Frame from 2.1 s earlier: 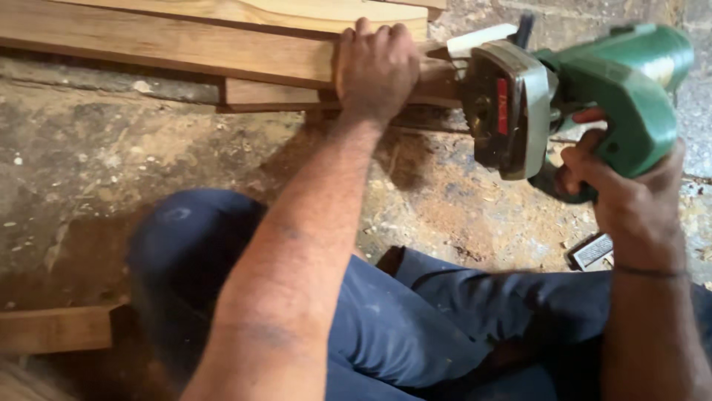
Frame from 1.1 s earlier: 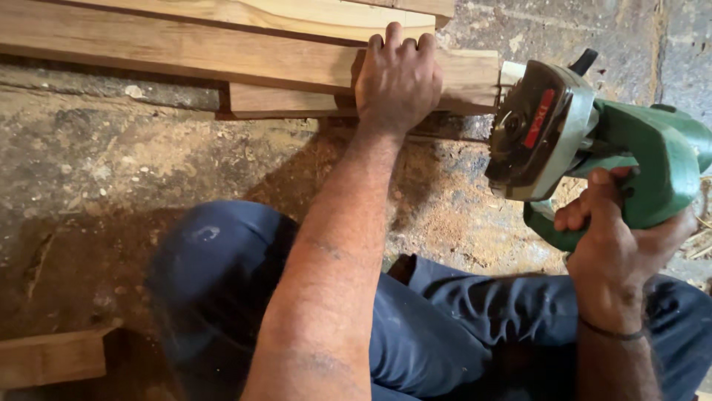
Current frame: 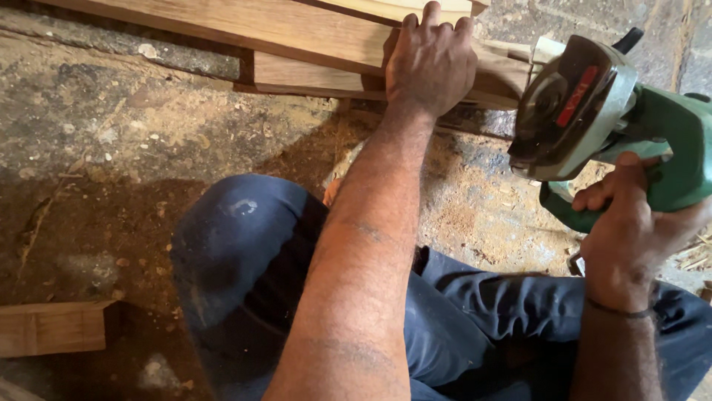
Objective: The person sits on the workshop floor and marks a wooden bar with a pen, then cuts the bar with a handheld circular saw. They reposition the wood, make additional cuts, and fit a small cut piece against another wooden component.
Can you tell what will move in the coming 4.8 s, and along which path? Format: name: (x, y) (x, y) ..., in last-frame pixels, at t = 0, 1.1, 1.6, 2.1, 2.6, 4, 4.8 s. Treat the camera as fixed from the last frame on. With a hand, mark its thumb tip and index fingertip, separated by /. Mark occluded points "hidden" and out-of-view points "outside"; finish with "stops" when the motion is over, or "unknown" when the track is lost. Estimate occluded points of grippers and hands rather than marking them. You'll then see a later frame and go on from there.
green circular saw: (617, 128) (684, 163) (709, 153) outside (663, 164) outside (670, 128)
long wooden bar: (265, 25) (271, 25) (265, 24) (294, 38) (273, 33) (280, 5) (280, 21)
left hand: (467, 42)/(459, 24) (468, 55)/(458, 38) (475, 99)/(462, 25) (462, 50)/(445, 46) (465, 46)/(453, 46) (479, 34)/(453, 2) (490, 40)/(473, 25)
right hand: (624, 162)/(626, 167) (700, 187)/(709, 180) outside outside (648, 194)/(655, 197) outside (669, 159)/(680, 160)

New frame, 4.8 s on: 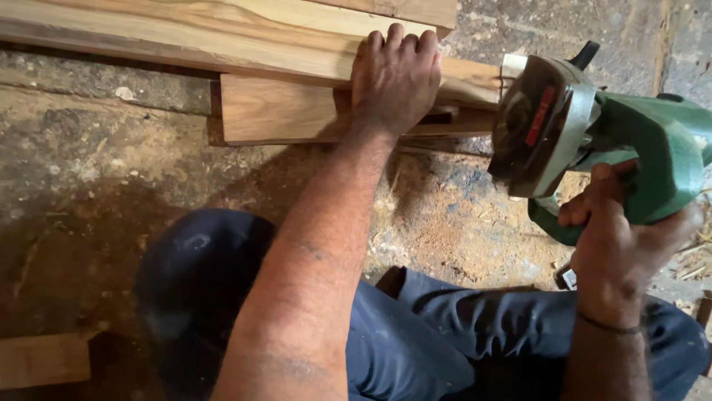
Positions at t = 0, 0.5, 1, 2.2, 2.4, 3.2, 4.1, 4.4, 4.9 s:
green circular saw: (599, 139) (592, 124) (589, 87) (694, 110) (699, 124) (688, 130) (685, 126) (696, 127) (691, 124)
long wooden bar: (234, 49) (238, 49) (229, 46) (253, 105) (261, 108) (272, 109) (256, 125) (250, 142) (251, 147)
left hand: (439, 55)/(423, 41) (444, 55)/(432, 31) (437, 60)/(426, 44) (434, 146)/(441, 84) (442, 149)/(434, 90) (447, 153)/(436, 84) (445, 143)/(406, 80) (466, 131)/(415, 92) (466, 131)/(417, 91)
right hand: (601, 170)/(610, 171) (606, 158)/(613, 161) (610, 111)/(603, 121) outside outside outside outside outside outside

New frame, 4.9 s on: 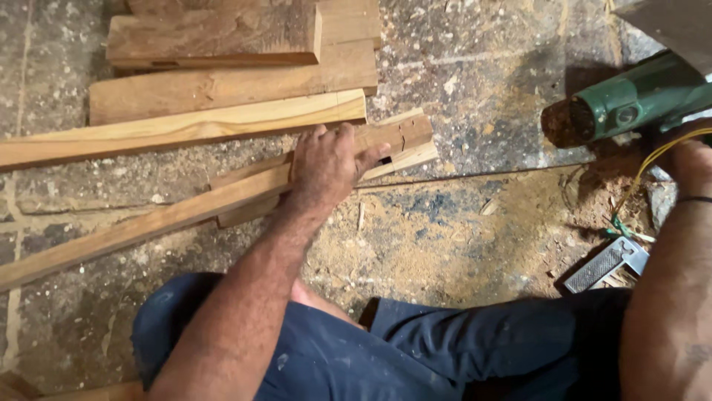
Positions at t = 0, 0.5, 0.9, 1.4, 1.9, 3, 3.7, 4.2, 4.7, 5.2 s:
green circular saw: (654, 80) (659, 76) (605, 108) (547, 152) (540, 127) (642, 30) (562, 26) stops
long wooden bar: (211, 205) (209, 179) (211, 181) (207, 181) (213, 181) (209, 185) (205, 218) (265, 182) (277, 221) (295, 277)
small wooden piece: hidden hidden hidden hidden hidden hidden hidden hidden (641, 356) (601, 336)
left hand: (385, 152)/(349, 130) (348, 105)/(329, 103) (350, 120)/(343, 123) (357, 115)/(350, 119) (363, 118)/(355, 126) (395, 146)/(351, 138) (345, 201)/(331, 163) (204, 224)/(188, 199) unknown
right hand: (710, 102)/outside outside (639, 127)/(641, 112) (507, 190)/(516, 190) (496, 154)/(507, 157) outside (683, 199)/(687, 202) (678, 369)/(692, 356) (625, 341)/(641, 339) (603, 324)/(616, 321)

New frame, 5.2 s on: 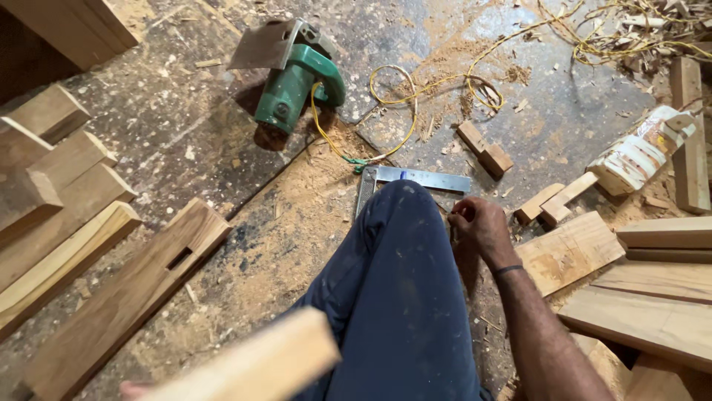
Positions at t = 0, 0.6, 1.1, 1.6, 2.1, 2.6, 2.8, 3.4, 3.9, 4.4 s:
long wooden bar: (250, 362) outside (207, 348) (250, 309) (227, 305) (223, 300) (224, 292) (217, 290) (222, 290) (172, 330)
small wooden piece: (457, 225) hidden hidden (82, 314) (80, 326) (99, 303) (116, 310) (68, 303) (64, 295) (57, 336)
left hand: (127, 382)/(134, 372) outside/(74, 372) (225, 360)/(259, 333) (263, 317)/(279, 301) (176, 315)/(215, 289) (182, 302)/(205, 285) (193, 296)/(209, 285) (188, 298)/(210, 285) (187, 292)/(210, 284) (73, 328)/(91, 319)
right hand: (452, 218)/(456, 211) (406, 167)/(419, 157) (351, 188)/(358, 166) (99, 308)/(96, 292) (98, 315)/(65, 321) (106, 302)/(95, 303) (116, 316)/(114, 301) (64, 310)/(66, 296) (56, 296)/(65, 279) (176, 313)/(139, 292)

